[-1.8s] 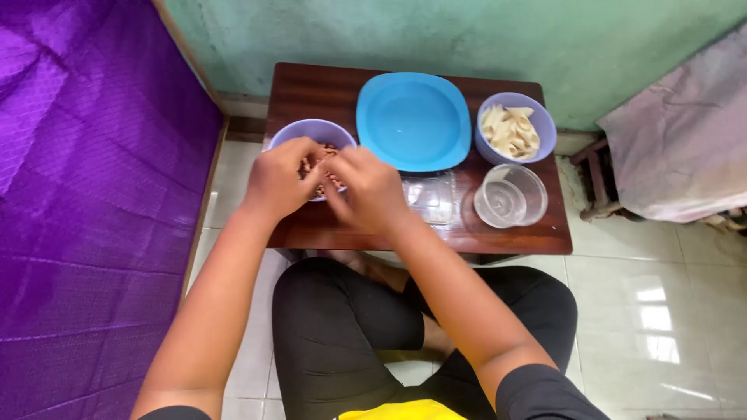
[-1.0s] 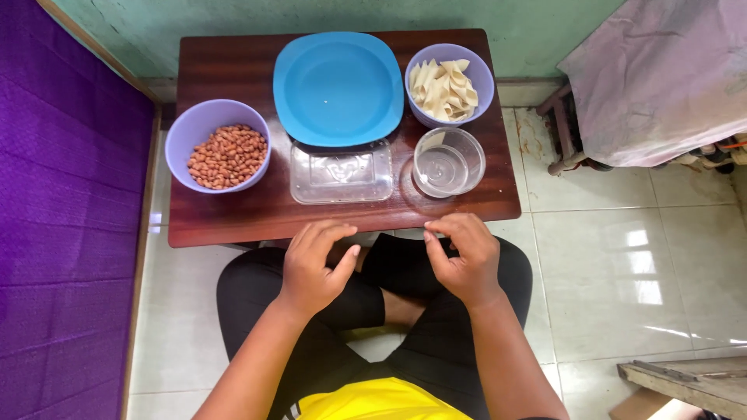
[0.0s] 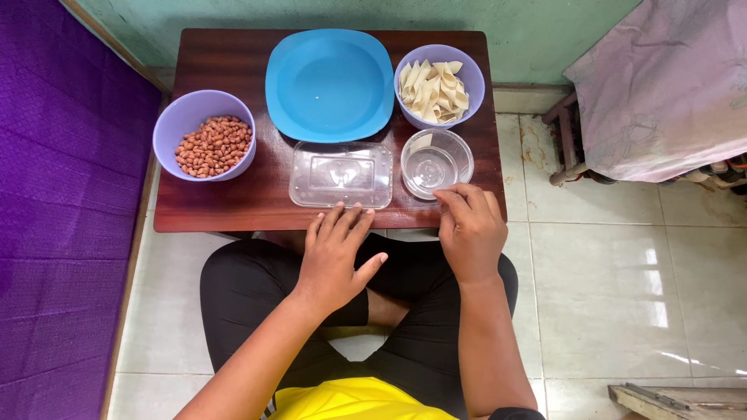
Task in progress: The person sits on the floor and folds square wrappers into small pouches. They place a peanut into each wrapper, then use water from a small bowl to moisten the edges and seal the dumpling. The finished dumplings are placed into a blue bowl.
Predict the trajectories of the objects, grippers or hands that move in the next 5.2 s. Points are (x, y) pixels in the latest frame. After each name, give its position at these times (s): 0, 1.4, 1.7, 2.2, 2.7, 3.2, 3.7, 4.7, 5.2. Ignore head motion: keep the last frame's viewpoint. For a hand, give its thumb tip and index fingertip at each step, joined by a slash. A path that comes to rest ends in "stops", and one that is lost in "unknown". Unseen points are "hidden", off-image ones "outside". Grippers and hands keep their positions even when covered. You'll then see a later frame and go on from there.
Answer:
square dough wrapper: hidden hidden hidden hidden hidden (449, 105) (397, 139) (340, 181) (343, 180)
left hand: (385, 257)/(371, 211) (376, 205)/(370, 168) (420, 164)/(421, 130) (452, 103)/(452, 88) (439, 100)/(448, 92) (446, 109)/(451, 102) (392, 160)/(392, 155) (333, 198)/(332, 180) (340, 199)/(335, 168)
right hand: (445, 194)/(437, 195) (452, 152)/(447, 136) (477, 130)/(475, 111) (462, 125)/(461, 107) (464, 126)/(462, 105) (468, 123)/(470, 96) (404, 166)/(400, 149) (357, 191)/(352, 170) (358, 189)/(355, 168)

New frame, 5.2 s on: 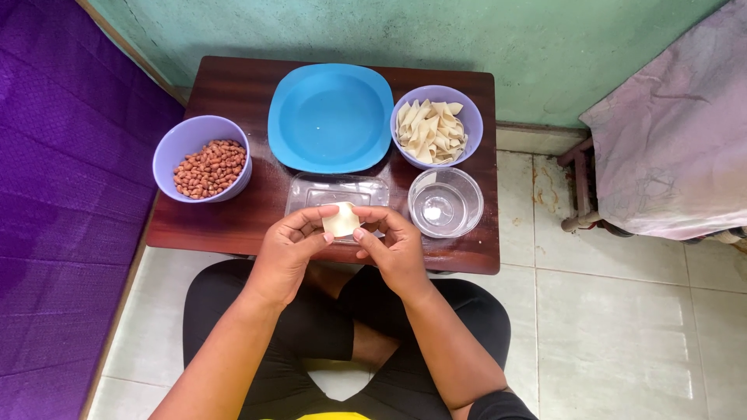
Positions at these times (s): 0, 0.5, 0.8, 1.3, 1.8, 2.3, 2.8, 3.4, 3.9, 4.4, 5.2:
left hand: (336, 239)/(335, 207) (339, 238)/(338, 207) (339, 236)/(336, 205) (341, 236)/(337, 201) (337, 238)/(323, 182) (332, 235)/(315, 178) (331, 231)/(326, 191) (338, 227)/(334, 213) (337, 225)/(331, 212) (338, 223)/(332, 208) (347, 230)/(341, 215)
right hand: (355, 229)/(355, 208) (359, 228)/(359, 212) (359, 229)/(360, 206) (358, 233)/(363, 200) (366, 233)/(367, 197) (354, 238)/(360, 199) (353, 228)/(356, 218) (355, 226)/(357, 217) (356, 226)/(363, 215) (362, 224)/(368, 216) (364, 225)/(369, 211)

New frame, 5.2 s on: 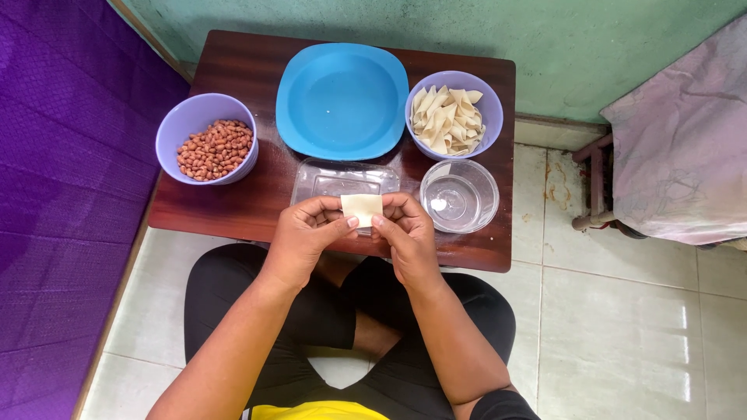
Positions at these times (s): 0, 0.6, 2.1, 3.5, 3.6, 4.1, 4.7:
square dough wrapper: (362, 210) (363, 214) (350, 273) (384, 214) (381, 216) (373, 223) (372, 228)
left hand: (355, 222)/(349, 206) (354, 224)/(349, 204) (337, 287)/(338, 258) (381, 198)/(377, 184) (379, 201)/(375, 187) (374, 210)/(371, 194) (373, 214)/(372, 203)
right hand: (373, 218)/(379, 202) (373, 220)/(377, 205) (365, 267)/(370, 257) (405, 204)/(405, 190) (398, 205)/(400, 191) (388, 213)/(390, 203) (383, 215)/(385, 203)

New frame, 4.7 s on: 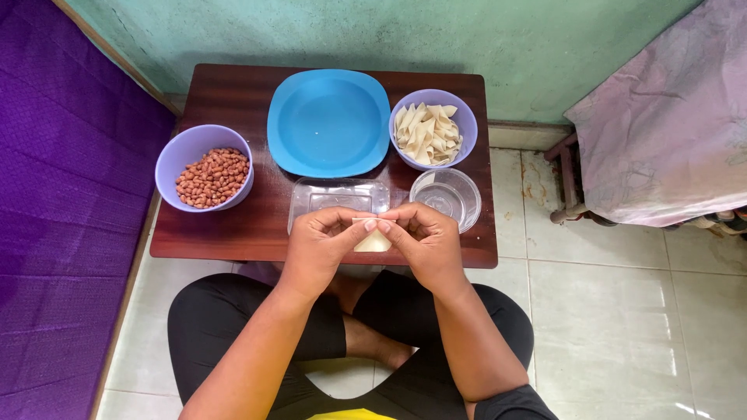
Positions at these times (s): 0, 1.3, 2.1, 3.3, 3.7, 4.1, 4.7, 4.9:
square dough wrapper: (372, 238) (366, 229) (366, 228) (370, 220) (369, 226) (370, 230) (371, 216) (373, 211)
left hand: (372, 225)/(370, 215) (371, 221)/(370, 213) (361, 216)/(360, 206) (367, 223)/(357, 208) (366, 228)/(358, 213) (369, 231)/(362, 215) (368, 226)/(364, 199) (359, 229)/(365, 205)

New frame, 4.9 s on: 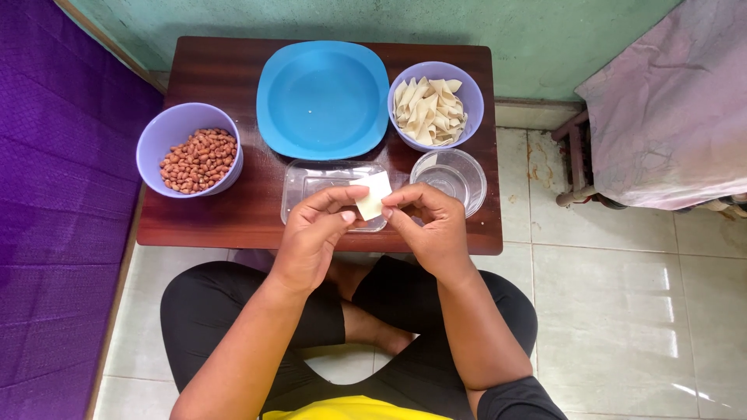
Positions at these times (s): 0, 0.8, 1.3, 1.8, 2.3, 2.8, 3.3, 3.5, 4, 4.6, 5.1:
square dough wrapper: (371, 195) (378, 211) (380, 219) (381, 220) (374, 218) (367, 213) (356, 202) (354, 200) (368, 204) (376, 206) (381, 204)
left hand: (357, 214)/(363, 188) (373, 225)/(365, 200) (366, 212)/(367, 205) (365, 214)/(367, 208) (359, 210)/(361, 206) (351, 202)/(352, 201) (338, 194)/(340, 192) (336, 192)/(337, 190) (353, 200)/(356, 198) (358, 204)/(367, 208) (361, 203)/(373, 211)
right hand: (384, 210)/(385, 200) (385, 203)/(401, 171) (378, 208)/(393, 175) (376, 211)/(379, 204) (381, 207)/(384, 203) (379, 209)/(382, 204) (376, 212)/(376, 207) (375, 213)/(375, 207) (390, 214)/(388, 207) (398, 209)/(395, 203) (403, 205)/(403, 187)

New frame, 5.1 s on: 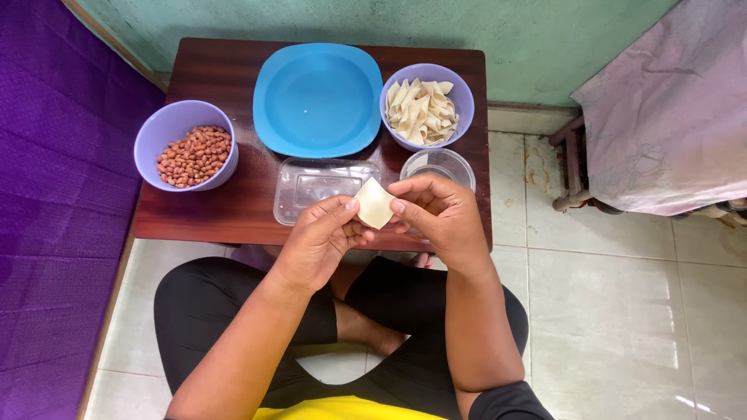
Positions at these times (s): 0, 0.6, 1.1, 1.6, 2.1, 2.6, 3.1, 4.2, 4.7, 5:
square dough wrapper: (373, 203) (385, 194) (391, 197) (388, 199) (388, 202) (389, 202) (387, 201) (386, 201) (373, 200) (366, 198)
left hand: (353, 201)/(366, 209) (365, 196)/(369, 189) (372, 199)/(371, 185) (378, 201)/(375, 191) (380, 203)/(373, 188) (382, 205)/(373, 184) (380, 209)/(375, 197) (374, 202)/(373, 185) (361, 195)/(357, 184) (355, 194)/(348, 184)
right hand: (394, 205)/(395, 187) (404, 202)/(402, 192) (404, 195)/(403, 190) (395, 200)/(395, 186) (396, 195)/(397, 185) (399, 190)/(401, 182) (397, 189)/(400, 178) (394, 189)/(394, 183) (384, 200)/(385, 181) (380, 197)/(381, 171)

